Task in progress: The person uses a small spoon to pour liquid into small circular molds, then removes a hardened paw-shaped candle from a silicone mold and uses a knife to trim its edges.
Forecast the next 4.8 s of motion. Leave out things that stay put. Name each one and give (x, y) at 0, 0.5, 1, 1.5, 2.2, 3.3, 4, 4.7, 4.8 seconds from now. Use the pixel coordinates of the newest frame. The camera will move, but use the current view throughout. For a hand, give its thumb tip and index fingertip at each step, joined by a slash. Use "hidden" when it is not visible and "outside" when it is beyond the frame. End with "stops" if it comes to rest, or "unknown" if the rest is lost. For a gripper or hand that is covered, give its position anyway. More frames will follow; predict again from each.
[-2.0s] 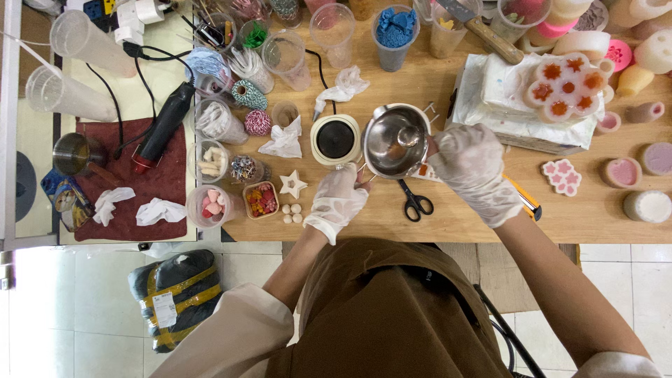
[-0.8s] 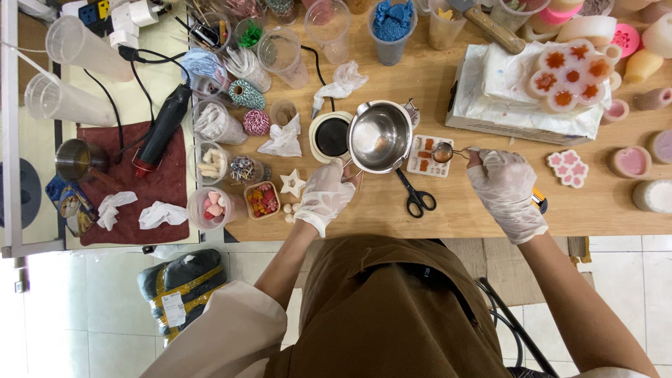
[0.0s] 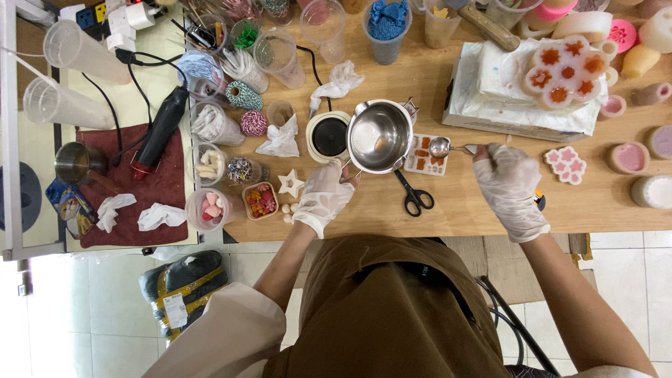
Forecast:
steel melting pot with wire handle: (379, 136) (407, 138) (411, 139) (367, 137) (368, 135) (415, 131) (402, 133) (384, 129) (386, 129)
small metal spoon: (441, 147) (418, 126) (408, 155) (443, 149) (443, 142) (423, 122) (429, 135) (441, 140) (441, 140)
left hand: (358, 181)/(342, 180) (377, 184)/(361, 181) (380, 183)/(367, 181) (348, 182)/(333, 178) (347, 181)/(334, 179) (381, 173)/(371, 171) (372, 175)/(364, 173) (361, 174)/(347, 170) (362, 175)/(348, 171)
right hand: (480, 143)/(484, 153) (437, 140)/(455, 145) (441, 143)/(450, 146) (484, 147)/(489, 152) (466, 153)/(474, 163) (434, 147)/(444, 152) (473, 130)/(481, 136) (462, 162)/(474, 168) (461, 163)/(473, 170)

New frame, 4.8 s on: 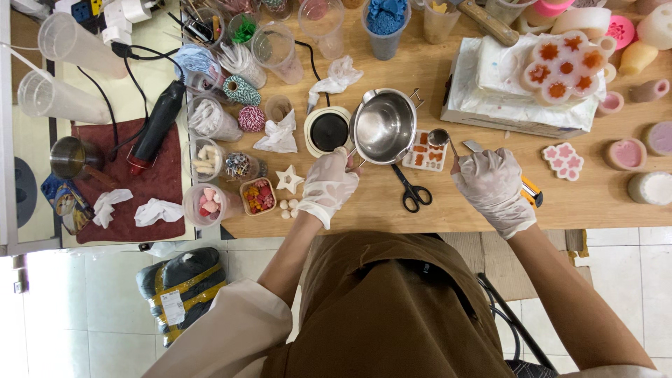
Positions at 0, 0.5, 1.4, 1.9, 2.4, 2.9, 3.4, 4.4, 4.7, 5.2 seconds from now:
steel melting pot with wire handle: (384, 126) (391, 126) (427, 117) (426, 122) (385, 127) (384, 125) (386, 126) (347, 136) (319, 122) (318, 121)
small metal spoon: (439, 138) (438, 138) (431, 111) (420, 133) (448, 136) (446, 137) (449, 132) (347, 137) (311, 122) (311, 122)
left hand: (360, 172)/(346, 168) (365, 170)/(350, 168) (387, 161)/(379, 160) (389, 163)/(381, 163) (360, 170)/(349, 168) (359, 169)/(347, 167) (359, 170)/(349, 168) (338, 175)/(317, 185) (314, 157)/(297, 168) (315, 157)/(291, 171)
right hand: (459, 161)/(471, 168) (472, 150)/(475, 160) (444, 132)/(433, 116) (454, 116)/(447, 115) (464, 153)/(461, 138) (459, 161)/(455, 145) (471, 157)/(468, 142) (391, 153)/(394, 125) (396, 213)/(393, 208) (447, 186)/(458, 168)

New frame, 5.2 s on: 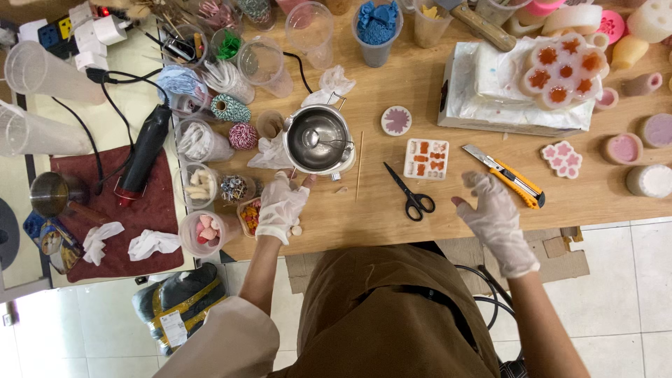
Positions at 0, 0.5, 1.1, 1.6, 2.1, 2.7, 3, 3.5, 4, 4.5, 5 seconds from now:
steel melting pot with wire handle: (317, 139) (333, 136) stops
square white mold with orange shapes: (426, 160) (423, 157) (418, 160) (423, 159) (475, 166) (573, 184) (610, 182) (619, 176) (615, 190) (610, 206) (610, 206)
white scalloped silicone mold with pink flowers: (562, 160) (562, 160) (562, 160) (562, 160) (562, 160) (562, 160) (562, 160) (562, 160) (560, 141) (576, 147) (478, 153)
left hand: (317, 176)/(293, 192) (297, 185)/(270, 174) (297, 191)/(280, 184) (299, 188)/(285, 181) (329, 174)/(316, 166) (388, 158)/(374, 147) (430, 147)/(417, 134) (462, 140)/(451, 126) (475, 143)/(462, 130) (480, 150)/(465, 135) (455, 146)/(457, 140)
right hand: (453, 197)/(463, 178) (426, 190)/(429, 127) (424, 185)/(421, 127) (430, 185)/(427, 128) (468, 192)/(478, 136) (542, 209)/(578, 158) (569, 209)/(615, 158) (576, 207)/(625, 161) (563, 170)/(601, 138) (586, 158)/(604, 139) (511, 189)/(548, 102)

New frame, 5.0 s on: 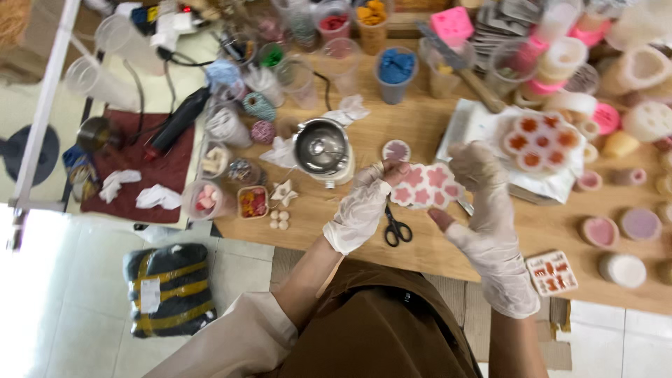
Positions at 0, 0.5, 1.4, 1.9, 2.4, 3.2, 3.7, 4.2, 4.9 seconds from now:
white scalloped silicone mold with pink flowers: (424, 186) (406, 172) (406, 185) (399, 196) (403, 202) (407, 197) (402, 179) (404, 187) (405, 204)
small pink wax flower: hidden hidden hidden hidden hidden hidden hidden (407, 164) (395, 180)
pink wax flower: hidden hidden hidden hidden hidden hidden hidden (393, 181) (388, 200)
left hand: (401, 173)/(408, 170) (368, 165)/(378, 164) (377, 169)/(388, 163) (380, 167)/(388, 169) (386, 169)/(391, 174) (385, 168)/(394, 180) (372, 162)/(382, 164) (387, 168)/(394, 170) (391, 169)/(397, 172)
right hand: (433, 218)/(470, 149) (394, 180)/(395, 163) (406, 190)/(402, 178) (395, 177)/(390, 179) (400, 182)/(394, 183) (408, 182)/(406, 178) (412, 180)/(410, 167) (418, 174)/(414, 175) (401, 197)/(401, 185)

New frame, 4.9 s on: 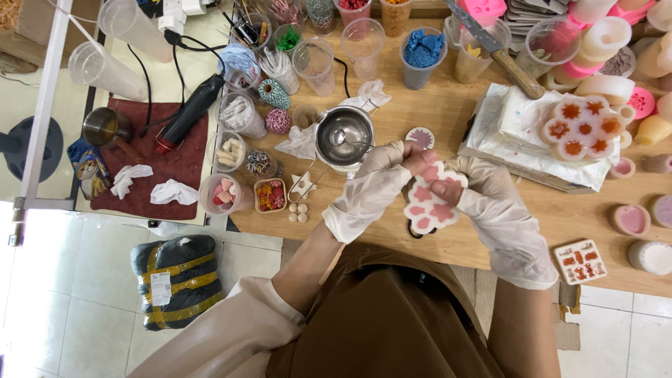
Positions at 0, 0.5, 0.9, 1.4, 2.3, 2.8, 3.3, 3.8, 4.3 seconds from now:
white scalloped silicone mold with pink flowers: (434, 197) (444, 204) (445, 203) (438, 208) (438, 206) (436, 203) (438, 199) (428, 201) (484, 220)
small pink wax flower: (429, 173) (433, 185) (432, 182) (423, 192) (422, 187) (422, 184) (426, 180) (417, 177) (464, 139)
pink wax flower: (422, 194) (432, 205) (432, 204) (427, 212) (427, 208) (425, 203) hidden hidden hidden
left hand: (425, 161)/(430, 165) (426, 165)/(429, 173) (419, 167)/(428, 172) (433, 174)/(431, 184) (421, 159)/(422, 190) (430, 172)/(431, 164) (429, 207)/(435, 169) (419, 195)/(423, 167) (474, 142)/(471, 135)
right hand: (438, 191)/(436, 178) (445, 199)/(442, 191) (444, 191)/(442, 186) (443, 201)/(429, 192) (438, 198)/(429, 188) (437, 192)/(426, 186) (442, 187)/(430, 182) (429, 187)/(418, 181) (497, 209)/(484, 199)

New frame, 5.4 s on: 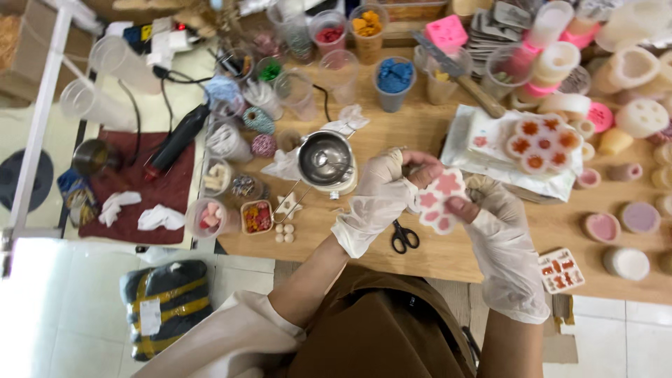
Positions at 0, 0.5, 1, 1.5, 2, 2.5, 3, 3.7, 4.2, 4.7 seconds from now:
white scalloped silicone mold with pink flowers: (442, 200) (424, 178) (434, 184) (434, 183) (430, 189) (429, 167) (431, 160) stops
pink wax flower: hidden (412, 166) (419, 176) (416, 180) (411, 197) (413, 182) (415, 180) (418, 181) (417, 187) (419, 188)
left hand: (436, 174)/(437, 166) (397, 166)/(400, 147) (406, 168)/(409, 162) (410, 164)/(409, 172) (409, 166)/(413, 171) (406, 171)/(398, 145) (406, 181)/(418, 174) (415, 205)/(427, 170) stops
right hand: (454, 203)/(449, 185) (440, 197)/(432, 186) (441, 195)/(442, 173) (434, 189)/(436, 170) (432, 191)/(431, 169) (424, 189)/(419, 174) (437, 187)/(425, 175) (438, 192)/(429, 200) (436, 200)/(422, 192) (433, 203)/(423, 184)

